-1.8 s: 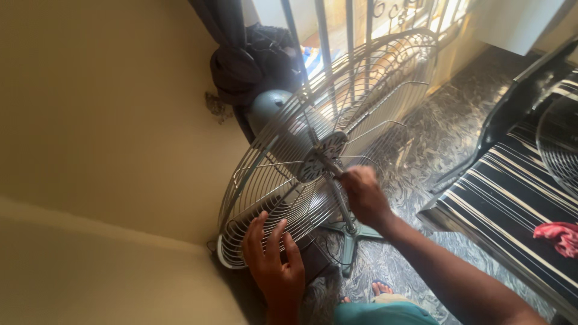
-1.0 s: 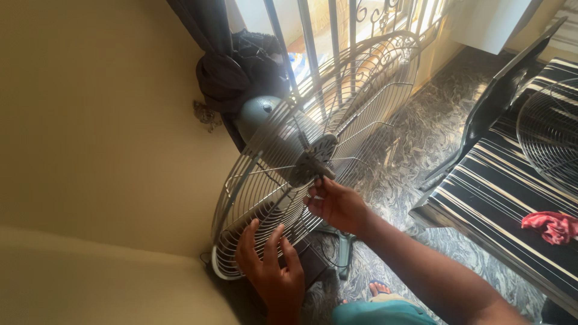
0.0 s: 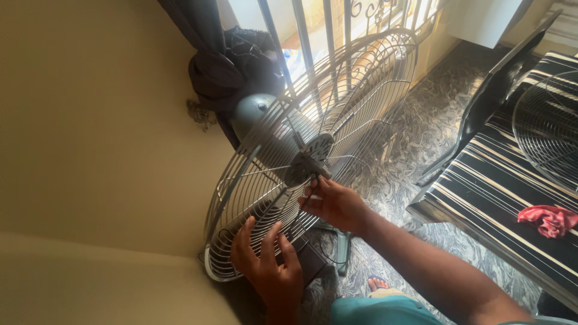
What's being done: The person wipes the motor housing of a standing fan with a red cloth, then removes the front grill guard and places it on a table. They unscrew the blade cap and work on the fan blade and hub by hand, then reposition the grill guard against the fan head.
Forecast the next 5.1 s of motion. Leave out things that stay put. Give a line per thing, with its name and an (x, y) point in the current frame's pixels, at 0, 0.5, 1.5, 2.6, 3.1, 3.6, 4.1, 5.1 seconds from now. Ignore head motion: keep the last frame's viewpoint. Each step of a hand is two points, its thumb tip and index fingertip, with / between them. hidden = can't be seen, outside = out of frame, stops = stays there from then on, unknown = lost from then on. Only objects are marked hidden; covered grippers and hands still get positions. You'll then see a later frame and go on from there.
small dark metal wrench: (308, 197) (326, 177) (364, 137) (360, 147) (352, 161) (346, 188) (353, 198) (373, 161)
left hand: (281, 237)/(277, 225) (285, 235)/(280, 223) (312, 215)/(310, 204) (319, 183)/(317, 185) (312, 191)/(311, 188) (306, 196)/(301, 186) (309, 199)/(305, 191) (317, 192)/(322, 178)
right hand: (322, 179)/(316, 187) (333, 176)/(325, 173) (324, 167)/(324, 171) (328, 175)/(324, 175) (327, 175)/(327, 179) (347, 189)/(343, 199) (352, 203)/(350, 212) (334, 183)/(329, 182)

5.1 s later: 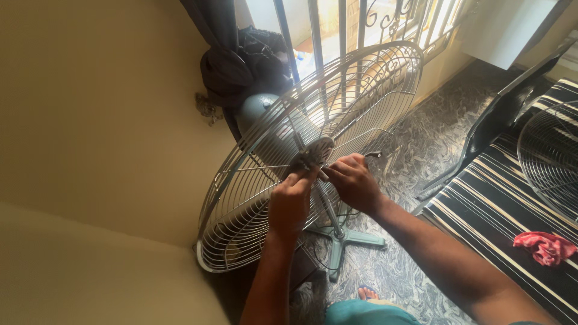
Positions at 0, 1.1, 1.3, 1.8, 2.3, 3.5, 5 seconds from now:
standing fan with wire rear grill: (310, 158) (310, 155) (309, 154) (310, 154) (311, 154) (299, 170) (297, 167)
small dark metal wrench: (367, 156) (353, 164) (353, 165) (348, 172) (347, 176) (353, 218) hidden
left hand: (310, 179)/(315, 166) (308, 174)/(313, 167) (310, 175)/(317, 167) (310, 180)/(315, 174) (310, 182)/(315, 176) (281, 218)/(280, 202) (182, 248)/(185, 215)
right hand: (327, 174)/(322, 173) (316, 172)/(319, 171) (317, 172)/(322, 173) (313, 173)/(319, 176) (309, 178)/(317, 177) (319, 208)/(319, 204) (285, 190)/(277, 196)

